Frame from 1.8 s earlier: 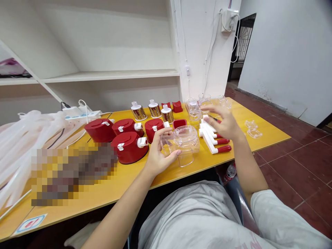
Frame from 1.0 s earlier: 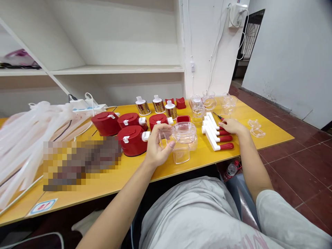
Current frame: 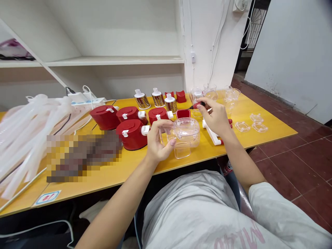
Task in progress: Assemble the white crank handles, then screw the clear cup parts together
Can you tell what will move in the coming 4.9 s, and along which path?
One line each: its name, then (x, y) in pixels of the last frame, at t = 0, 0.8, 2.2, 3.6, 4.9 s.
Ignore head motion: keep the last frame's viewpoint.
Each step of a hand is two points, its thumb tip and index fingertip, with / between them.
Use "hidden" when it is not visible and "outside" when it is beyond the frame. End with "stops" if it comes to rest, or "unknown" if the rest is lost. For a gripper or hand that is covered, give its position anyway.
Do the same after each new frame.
red and black screwdriver: (197, 106) (192, 111) (196, 107) (209, 107) (218, 105)
left hand: (176, 140)/(170, 125) (178, 143)/(174, 127) (181, 138)/(175, 126) (171, 121)/(167, 116) (178, 128)/(178, 125)
right hand: (197, 105)/(195, 103) (194, 114)/(189, 108) (201, 108)/(198, 103) (222, 106)/(221, 96) (225, 104)/(225, 94)

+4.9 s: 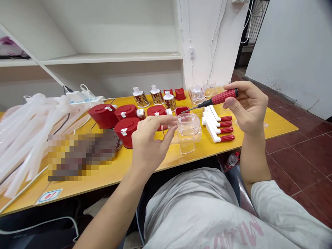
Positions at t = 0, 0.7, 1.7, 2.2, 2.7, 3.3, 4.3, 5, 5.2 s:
red and black screwdriver: (214, 100) (213, 101) (214, 102) (219, 100) (216, 101) (217, 101) (217, 102) (221, 106) (223, 102)
left hand: (176, 125)/(176, 122) (177, 127)/(181, 124) (179, 128)/(181, 130) (180, 123)/(178, 127) (173, 121)/(168, 121) (178, 121)/(187, 122) (180, 124)/(184, 123) (186, 142)/(170, 106) (187, 144)/(169, 117)
right hand: (223, 99)/(224, 89) (223, 101)/(223, 90) (224, 101)/(223, 90) (228, 99)/(229, 88) (226, 100)/(227, 90) (227, 99)/(228, 89) (229, 100)/(227, 91) (236, 97)/(229, 92) (239, 92)/(235, 86)

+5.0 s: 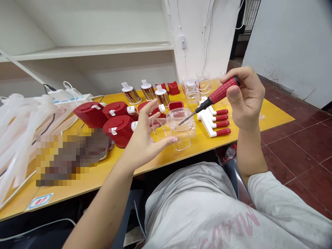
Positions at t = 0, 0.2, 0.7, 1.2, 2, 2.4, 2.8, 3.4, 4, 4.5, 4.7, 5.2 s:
clear plastic grater housing: (178, 127) (179, 127) (182, 128) (183, 128) (186, 128) stops
red and black screwdriver: (213, 99) (216, 93) (213, 92) (214, 96) (214, 95) (211, 92) (208, 87) (209, 87) (210, 86) (210, 86) (211, 86) (212, 88)
left hand: (180, 138)/(160, 101) (181, 141)/(161, 113) (185, 146)/(173, 128) (185, 147)/(174, 130) (185, 146)/(175, 128) (185, 146)/(176, 128) stops
right hand: (229, 87)/(222, 82) (233, 82)/(228, 76) (232, 80)/(226, 63) (237, 86)/(223, 58) (221, 91)/(225, 52) (209, 94)/(238, 34) (212, 90)/(225, 37) (219, 85)/(229, 42) (218, 82)/(234, 38) (216, 85)/(229, 41) (216, 85)/(227, 44) (218, 86)/(228, 51)

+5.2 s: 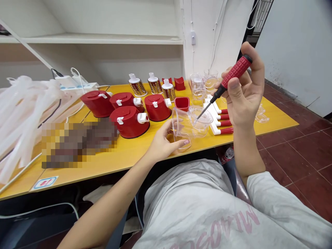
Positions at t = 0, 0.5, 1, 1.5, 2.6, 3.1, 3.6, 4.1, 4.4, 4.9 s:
right hand: (233, 82)/(244, 48) (235, 79)/(243, 48) (238, 79)/(243, 47) (234, 80)/(241, 48) (231, 82)/(242, 46) (230, 82)/(248, 48) (230, 84)/(249, 51) (228, 87)/(249, 51) (234, 84)/(245, 49) (229, 85)/(243, 49)

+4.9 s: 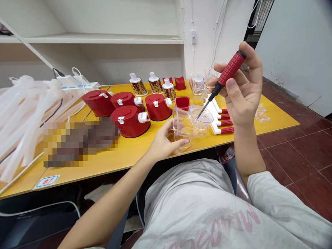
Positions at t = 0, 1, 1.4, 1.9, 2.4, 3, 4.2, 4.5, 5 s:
clear plastic grater housing: (193, 124) (193, 124) (193, 124) (194, 124) (193, 125) (193, 124) (187, 125) (183, 121) (185, 123)
red and black screwdriver: (222, 82) (222, 82) (223, 83) (223, 83) (223, 83) (224, 83) (224, 92) (221, 88) (223, 93)
left hand: (190, 141)/(183, 123) (190, 141)/(183, 122) (190, 141)/(183, 122) (190, 141)/(182, 123) (190, 141)/(183, 123) (189, 140)/(183, 123) (190, 141)/(178, 127) (189, 137)/(173, 126) (192, 141)/(176, 116)
right hand: (230, 84)/(243, 48) (233, 80)/(239, 45) (231, 82)/(242, 46) (233, 81)/(239, 50) (233, 82)/(241, 46) (231, 81)/(239, 47) (230, 86)/(220, 76) (226, 83)/(219, 74) (231, 88)/(218, 79)

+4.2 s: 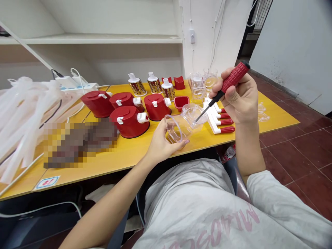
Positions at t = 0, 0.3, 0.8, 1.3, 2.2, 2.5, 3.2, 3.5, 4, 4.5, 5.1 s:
clear plastic grater housing: (187, 124) (183, 121) (185, 122) (187, 119) (184, 118) (183, 117) (184, 117) (182, 122) (183, 121) (183, 119) (184, 118)
red and black screwdriver: (223, 91) (220, 87) (222, 92) (223, 88) (220, 85) (220, 83) (239, 87) (248, 90) (230, 92) (222, 94) (225, 96)
left hand: (189, 141)/(178, 127) (189, 137)/(173, 126) (191, 141)/(176, 116) (187, 137)/(181, 122) (187, 135)/(171, 127) (185, 133)/(170, 124) (188, 137)/(171, 124) (188, 137)/(170, 122) (187, 136)/(169, 123) stops
right hand: (229, 85)/(219, 76) (225, 82)/(218, 73) (230, 87)/(217, 78) (229, 85)/(220, 78) (227, 78)/(219, 73) (226, 76)/(221, 75) (262, 52)/(236, 66) (288, 50)/(241, 73) (254, 73)/(228, 83) (223, 78)/(226, 75) (228, 90)/(233, 69)

